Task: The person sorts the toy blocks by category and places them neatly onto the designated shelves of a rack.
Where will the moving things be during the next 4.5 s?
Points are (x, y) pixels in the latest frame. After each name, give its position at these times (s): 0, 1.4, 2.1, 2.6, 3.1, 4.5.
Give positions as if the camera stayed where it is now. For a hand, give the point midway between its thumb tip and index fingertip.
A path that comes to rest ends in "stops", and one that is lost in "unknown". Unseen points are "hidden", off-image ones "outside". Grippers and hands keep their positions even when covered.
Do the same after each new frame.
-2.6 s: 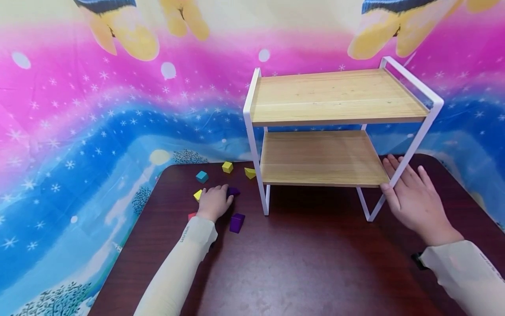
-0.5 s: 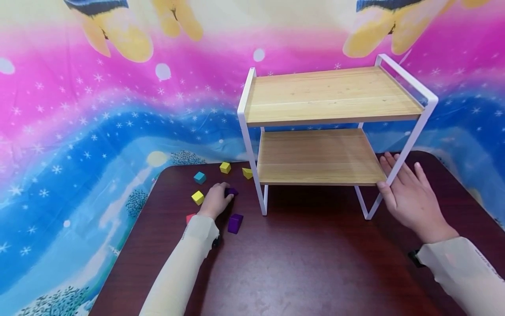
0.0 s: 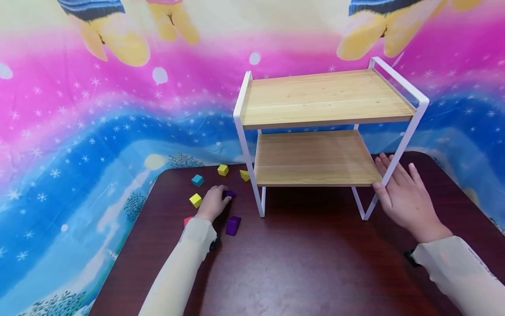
purple triangular block: (228, 194) (225, 192) (223, 189) (224, 189) (227, 188) (228, 180)
left hand: (231, 193) (229, 190) (226, 189) (228, 189) (231, 190) (231, 183)

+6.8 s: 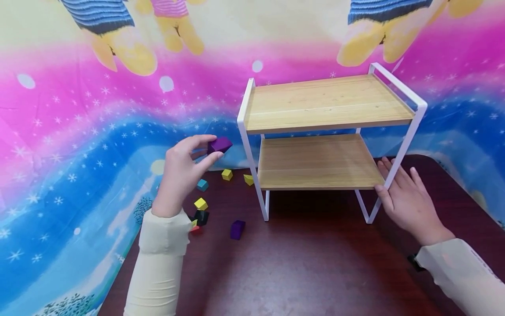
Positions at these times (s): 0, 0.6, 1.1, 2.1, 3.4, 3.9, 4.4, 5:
purple triangular block: (219, 145) (215, 136) (213, 127) (226, 107) (262, 101) (264, 106) (264, 112) (267, 116)
left hand: (220, 146) (217, 136) (215, 127) (227, 108) (265, 104) (268, 109) (268, 115) (273, 120)

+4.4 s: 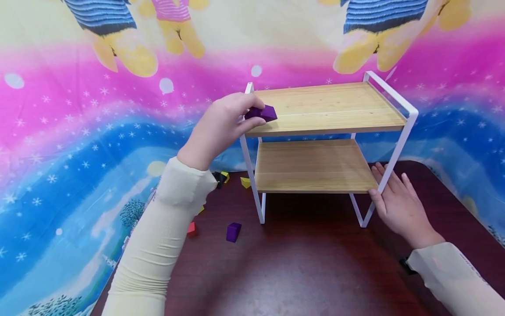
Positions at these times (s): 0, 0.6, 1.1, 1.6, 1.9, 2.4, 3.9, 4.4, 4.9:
left hand: (266, 118) (271, 123) (271, 125) (271, 124) (270, 126) (271, 125) (250, 122) (243, 130) (235, 137)

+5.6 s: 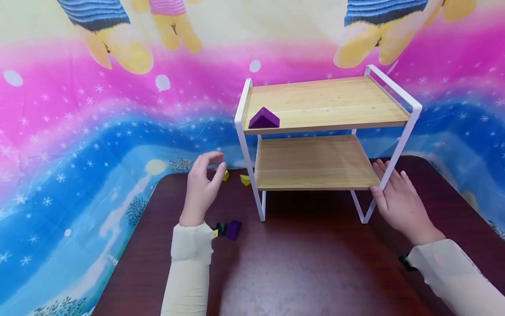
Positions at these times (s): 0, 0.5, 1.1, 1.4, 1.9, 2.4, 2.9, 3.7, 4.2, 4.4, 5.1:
left hand: (226, 159) (227, 173) (235, 184) (234, 187) (236, 199) (235, 211) (239, 220) (241, 226) stops

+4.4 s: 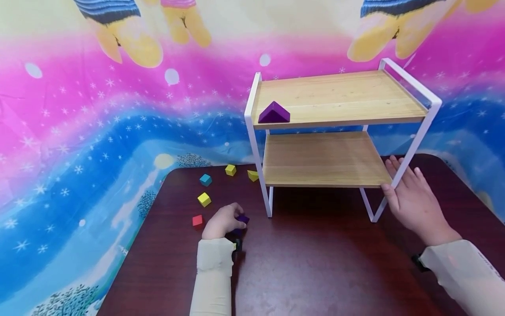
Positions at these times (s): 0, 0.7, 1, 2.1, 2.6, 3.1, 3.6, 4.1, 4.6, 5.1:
purple triangular block: (241, 221) (241, 221) (241, 220) (241, 219) (240, 219) (242, 218) (243, 220) (243, 218) (244, 213) (245, 209)
left hand: (247, 221) (245, 220) (244, 222) (244, 220) (244, 219) (245, 219) (246, 221) (246, 219) (246, 213) (249, 211)

